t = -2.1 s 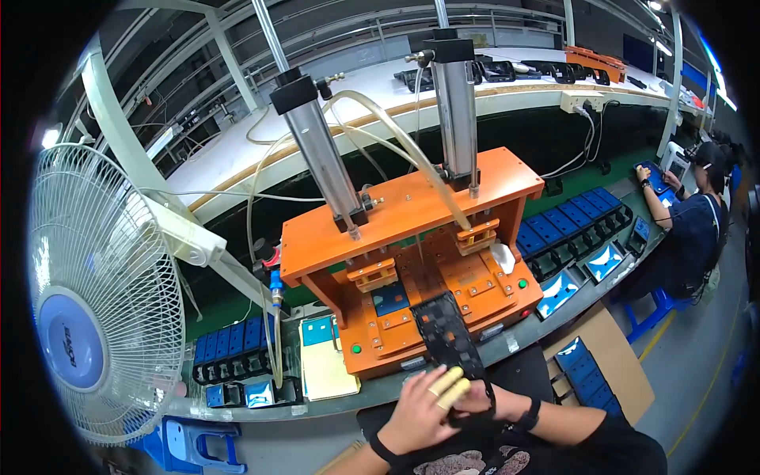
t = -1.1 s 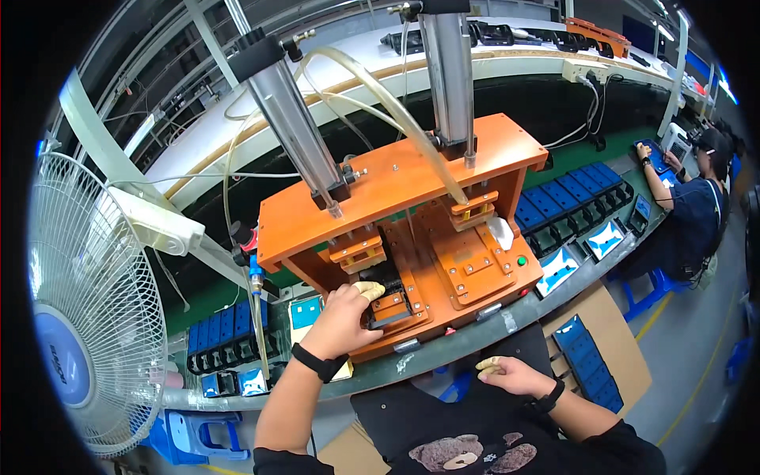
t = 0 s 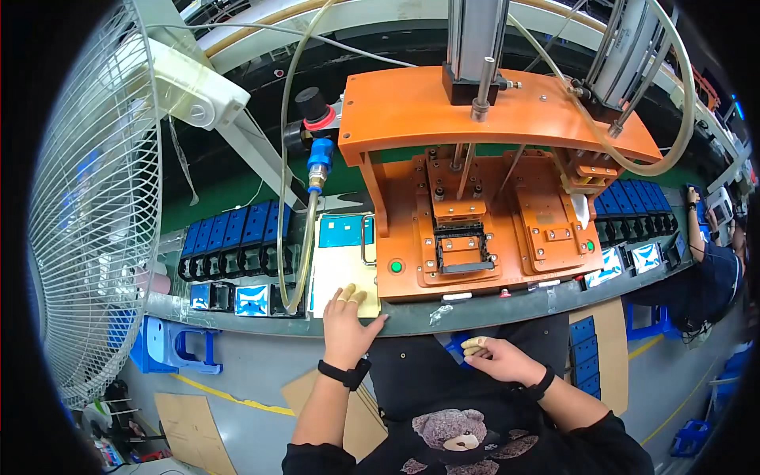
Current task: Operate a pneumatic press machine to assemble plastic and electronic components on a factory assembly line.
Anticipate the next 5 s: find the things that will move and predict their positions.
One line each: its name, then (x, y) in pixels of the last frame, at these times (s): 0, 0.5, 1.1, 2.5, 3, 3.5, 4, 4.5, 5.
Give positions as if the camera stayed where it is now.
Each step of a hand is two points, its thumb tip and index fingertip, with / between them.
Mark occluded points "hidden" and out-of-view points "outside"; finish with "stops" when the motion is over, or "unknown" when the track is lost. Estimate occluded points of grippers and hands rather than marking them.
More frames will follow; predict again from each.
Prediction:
black plastic housing with blue face: (462, 247) (462, 247) (462, 247) (462, 247) (466, 213) (642, 323) (612, 344) (593, 336) (602, 333)
pale yellow backing sheet: (344, 268) (351, 326) (446, 402) hidden hidden hidden hidden hidden hidden
teal adhesive sticker: (344, 230) (351, 294) (422, 347) hidden hidden hidden hidden hidden hidden
left hand: (372, 313)/(363, 301) (361, 375)/(360, 366) (426, 375)/(422, 365) (441, 360)/(445, 350) (378, 321)/(384, 305) (401, 187)/(407, 172) (373, 179)/(369, 163) (360, 169)/(356, 160) (354, 169)/(350, 161)
right hand: (468, 361)/(464, 349) (405, 351)/(396, 343) (439, 379)/(438, 374) (564, 354)/(567, 345) (479, 271)/(475, 260) (665, 357)/(664, 346) (616, 364)/(614, 361) (598, 368)/(596, 368) (599, 354)/(612, 342)

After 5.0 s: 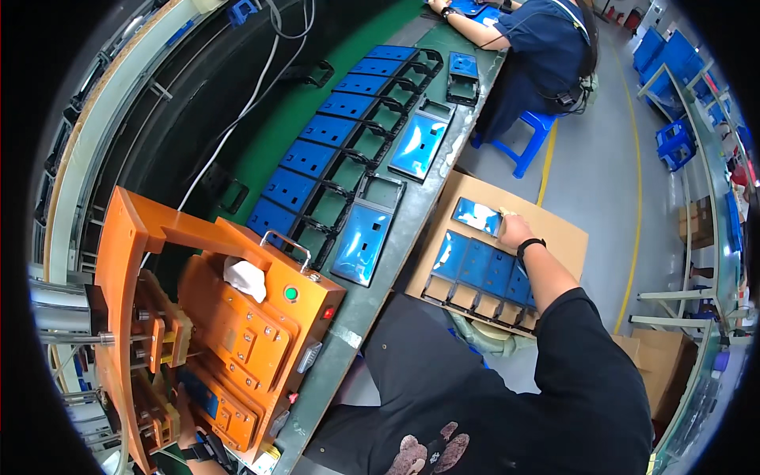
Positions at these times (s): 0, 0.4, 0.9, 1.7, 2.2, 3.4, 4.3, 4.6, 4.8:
black plastic housing with blue face: (223, 190) (223, 190) (223, 190) (294, 124) (286, 451) (221, 425) stops
teal adhesive sticker: (257, 463) (257, 463) (257, 463) (257, 463) (257, 463) (257, 463) (266, 450) outside outside
left hand: (177, 390)/(173, 383) (199, 419)/(191, 406) (224, 433)/(215, 414) (243, 457)/(228, 437) outside/(345, 468) (270, 451)/(236, 443) (287, 449)/(273, 446) outside outside
right hand: (501, 239)/(503, 212) (502, 239)/(504, 214) (304, 186)/(305, 164) (325, 121)/(328, 126) (355, 455)/(340, 443) (356, 412)/(350, 406) (299, 456)/(281, 449) (307, 461)/(280, 454) outside

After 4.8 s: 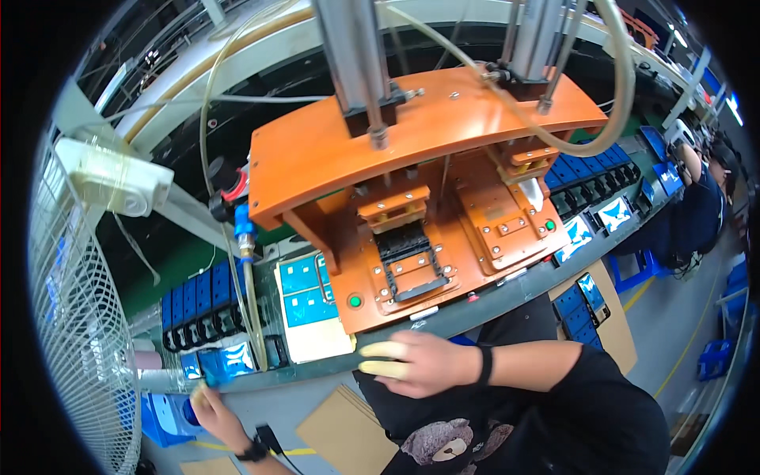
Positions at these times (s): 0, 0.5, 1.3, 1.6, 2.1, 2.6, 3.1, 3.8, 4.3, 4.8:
black plastic housing with blue face: (410, 261) (460, 256) (608, 289) (598, 292) hidden hidden hidden (606, 285) stops
black plastic housing with blue face: (514, 127) (514, 127) (514, 127) (514, 127) (514, 127) hidden hidden (589, 266) (429, 271) (409, 257)
teal adhesive sticker: (215, 369) (314, 282) hidden hidden hidden hidden hidden hidden hidden hidden
left hand: (203, 387)/(207, 387) (338, 307)/(338, 301) (310, 203)/(306, 189) (314, 199)/(304, 186) (268, 212)/(283, 197) (341, 191)/(328, 173) (353, 209)/(340, 189) (380, 264)/(374, 237) (427, 319)/(430, 281) (408, 298)/(405, 248)
right hand: (390, 379)/(367, 363) (507, 286)/(504, 271) (618, 311)/(614, 310) (607, 322)/(605, 327) (603, 196)/(605, 186) (495, 139)/(512, 131) (530, 129)/(529, 133) (604, 338)/(570, 303) (464, 316)/(425, 305) (491, 371)/(477, 343)

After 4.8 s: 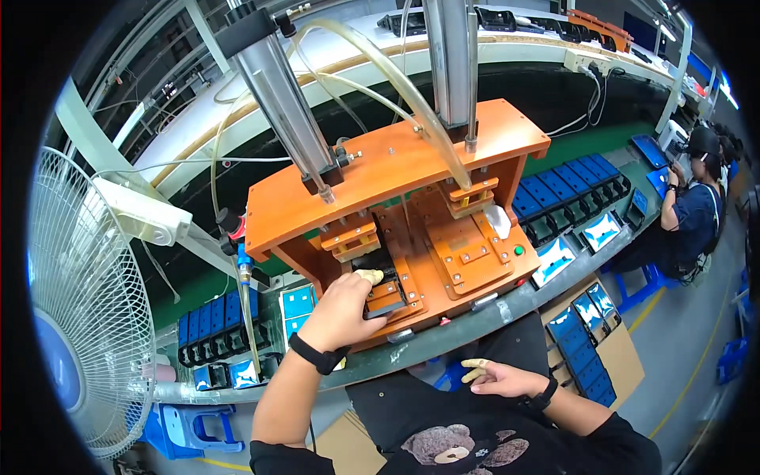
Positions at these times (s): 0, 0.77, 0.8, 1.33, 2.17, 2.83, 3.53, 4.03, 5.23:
black plastic housing with blue face: (380, 285) (379, 292) (379, 292) (379, 292) (379, 292) (562, 326) (559, 312) (601, 305) (648, 361)
teal adhesive sticker: (297, 327) (297, 327) (297, 327) (305, 328) (293, 432) hidden hidden hidden hidden
left hand: (383, 320)/(380, 277) (331, 345)/(319, 332) (329, 341)/(317, 329) (333, 335)/(324, 329) (274, 430)/(274, 427) (343, 255)/(341, 245) (340, 244)/(334, 230) (354, 256)/(337, 244) (312, 290)/(309, 278)
right hand: (471, 390)/(460, 365) (423, 409)/(410, 385) (418, 410)/(406, 386) (361, 393)/(343, 371) (401, 329)/(393, 304) (624, 316)/(619, 308) (615, 313)/(610, 307) (637, 329)/(634, 321) (662, 346)/(660, 347)

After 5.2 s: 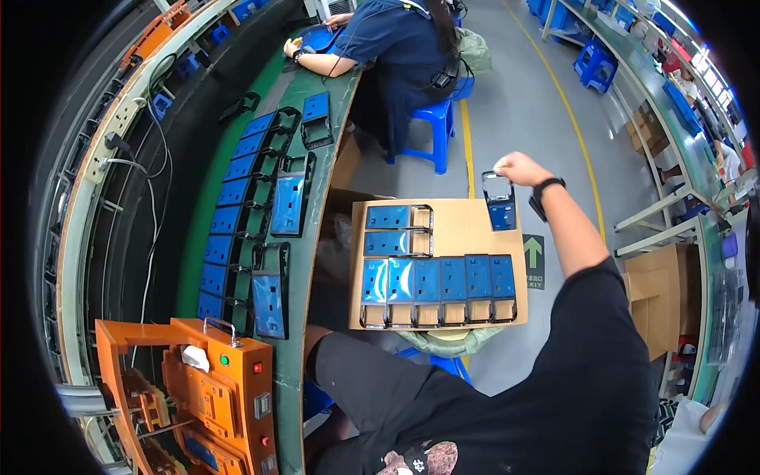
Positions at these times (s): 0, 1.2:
black plastic housing with blue face: (500, 201) (471, 232)
right hand: (498, 172)/(499, 174) (450, 228)/(463, 216)

